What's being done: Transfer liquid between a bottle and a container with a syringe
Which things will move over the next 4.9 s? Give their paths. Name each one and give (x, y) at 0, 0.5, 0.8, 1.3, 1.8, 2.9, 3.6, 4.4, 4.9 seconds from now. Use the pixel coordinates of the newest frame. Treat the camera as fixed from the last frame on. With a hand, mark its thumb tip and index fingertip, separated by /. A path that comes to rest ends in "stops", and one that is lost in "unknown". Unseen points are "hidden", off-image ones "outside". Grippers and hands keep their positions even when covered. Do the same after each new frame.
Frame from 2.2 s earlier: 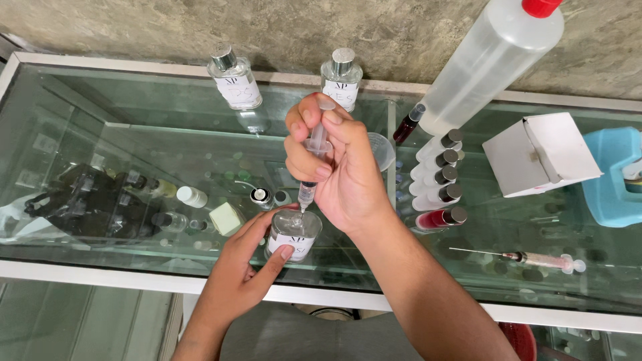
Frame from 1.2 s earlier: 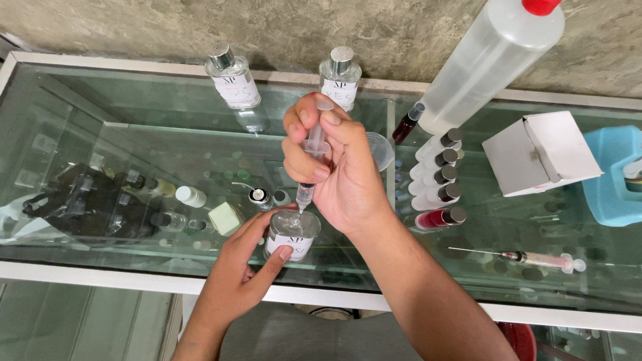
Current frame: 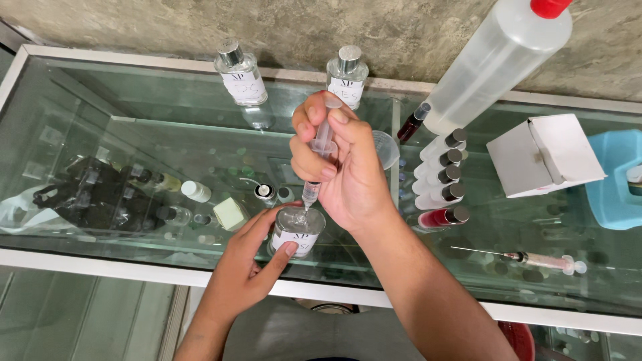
right hand: (330, 115)/(318, 125) (329, 110)/(315, 121) (329, 111)/(314, 118) (331, 108)/(311, 114) (331, 119)/(312, 121) (336, 117)/(323, 124) stops

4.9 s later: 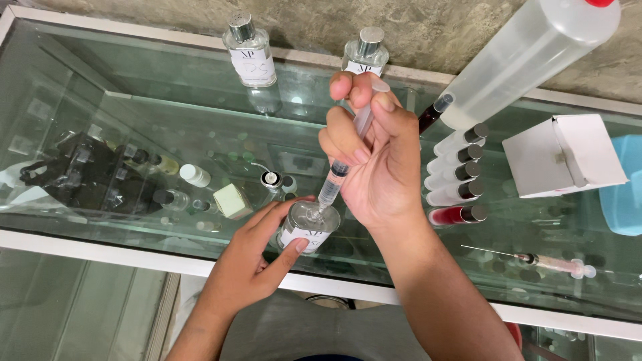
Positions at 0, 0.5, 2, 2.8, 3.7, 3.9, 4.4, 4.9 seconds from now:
clear plastic syringe: (347, 152) (350, 151) (354, 147) (357, 147) (374, 134) (375, 130) (371, 128) (363, 131)
right hand: (375, 98)/(360, 106) (379, 96)/(363, 104) (385, 88)/(365, 96) (393, 88)/(370, 92) (423, 64)/(403, 63) (431, 54)/(398, 57) (429, 47)/(394, 44) (415, 60)/(373, 59)

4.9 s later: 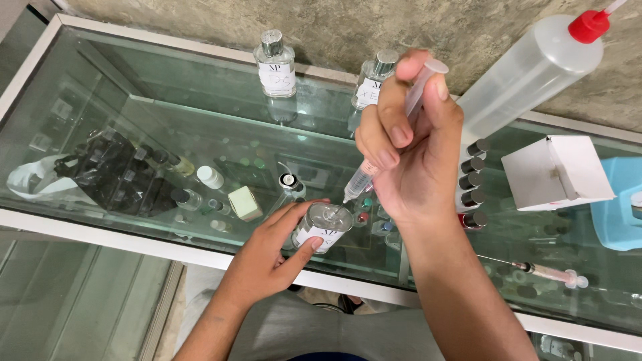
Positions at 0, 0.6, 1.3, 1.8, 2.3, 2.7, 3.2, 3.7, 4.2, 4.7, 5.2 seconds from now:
clear plastic syringe: (386, 138) (487, 134) (488, 288) (406, 268) (411, 253) (411, 241) (422, 203) stops
labelled glass perfume bottle: (323, 226) (326, 221) (336, 207) (338, 207) (340, 209) stops
silver spray cap with dip tube: (288, 182) (288, 182) (288, 182) (288, 182) (288, 182) (288, 182) (288, 182) (288, 182) (292, 182) (297, 170) (268, 142)
left hand: (318, 239)/(329, 202) (320, 240)/(325, 204) (332, 225)/(333, 192) (333, 224)/(335, 192) (333, 225)/(338, 194) (335, 227)/(340, 191) (271, 198)/(284, 192) (291, 191)/(275, 154) (299, 191)/(295, 174) (300, 180)/(311, 151) (263, 139)/(281, 135)
right hand: (436, 83)/(400, 80) outside/(530, 82) (445, 331)/(461, 311) (391, 278)/(387, 287) (401, 265)/(392, 265) (416, 263)/(395, 261) (401, 249)/(380, 241) (373, 232)/(368, 220) stops

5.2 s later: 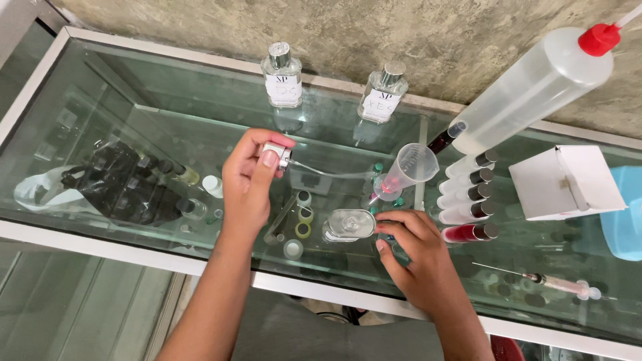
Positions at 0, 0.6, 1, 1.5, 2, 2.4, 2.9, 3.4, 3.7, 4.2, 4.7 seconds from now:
silver spray cap with dip tube: (277, 155) (285, 179) (292, 193) (318, 199) (359, 217) (363, 219) (364, 215) (365, 223) stops
left hand: (272, 152)/(289, 147) (284, 182)/(278, 159) (297, 196)/(296, 174) (326, 205)/(329, 186) (358, 229)/(374, 211) (353, 229)/(378, 218) (374, 225)/(375, 227) (352, 229)/(379, 211) (366, 230)/(367, 193) (341, 219)/(370, 200) (377, 233)/(367, 201)
right hand: (380, 241)/(375, 233) (382, 240)/(375, 233) (384, 240)/(375, 231) (384, 240)/(374, 231) (386, 241)/(375, 230) (362, 246)/(368, 211) (360, 239)/(369, 227) (363, 240)/(366, 224) (362, 240)/(362, 221) (363, 239)/(363, 218) (367, 243)/(365, 223)

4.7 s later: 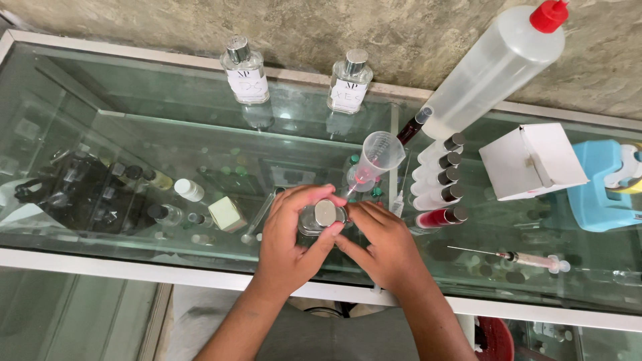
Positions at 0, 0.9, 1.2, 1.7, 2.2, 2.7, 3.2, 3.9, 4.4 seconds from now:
labelled glass perfume bottle: (322, 219) (321, 221) (323, 221) (321, 218) (322, 218) (319, 219) (322, 219) (321, 221) (303, 182)
silver spray cap with dip tube: (325, 213) (324, 213) (325, 214) (325, 212) (326, 212) (324, 212) (324, 213) (324, 211) (303, 165)
left hand: (341, 224)/(330, 192) (337, 223)/(328, 200) (332, 223)/(332, 198) (348, 214)/(326, 201) (340, 219)/(332, 197) (351, 215)/(325, 190) (345, 218)/(336, 196) (318, 240)/(322, 199) (296, 199)/(293, 166)

